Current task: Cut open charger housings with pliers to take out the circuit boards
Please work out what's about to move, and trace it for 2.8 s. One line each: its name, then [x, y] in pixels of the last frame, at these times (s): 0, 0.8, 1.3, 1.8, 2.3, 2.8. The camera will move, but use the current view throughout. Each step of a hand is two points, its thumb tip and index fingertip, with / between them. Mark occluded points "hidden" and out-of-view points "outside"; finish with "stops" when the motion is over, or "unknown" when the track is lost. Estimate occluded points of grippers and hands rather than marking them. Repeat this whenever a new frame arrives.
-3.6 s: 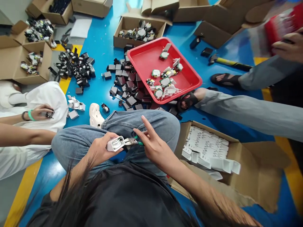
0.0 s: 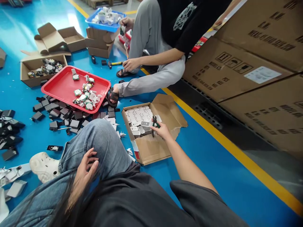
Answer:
green-handled pliers: [154, 124] [121, 136] [131, 126] [128, 140] [124, 133] [118, 124]
white charger housing: hidden hidden hidden [117, 126] [117, 126] [101, 131]
left hand: [96, 160]/[93, 149] [87, 165]/[85, 159] unknown
right hand: [151, 125]/[152, 120] [119, 141]/[119, 132] [128, 130]/[128, 128] [124, 146]/[124, 142] [119, 129]/[120, 123] [110, 135]/[113, 120]

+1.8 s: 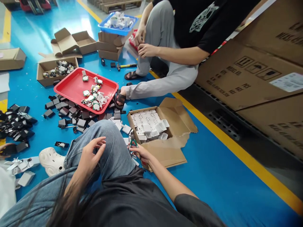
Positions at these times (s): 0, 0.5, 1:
green-handled pliers: [133, 143] [129, 135] [124, 125]
white charger housing: [126, 129] [126, 129] [108, 131]
left hand: [104, 146]/[105, 139] [88, 165]/[88, 159] [87, 164]/[89, 156]
right hand: [129, 148]/[128, 145] [124, 131]/[126, 125] [115, 136]/[119, 122]

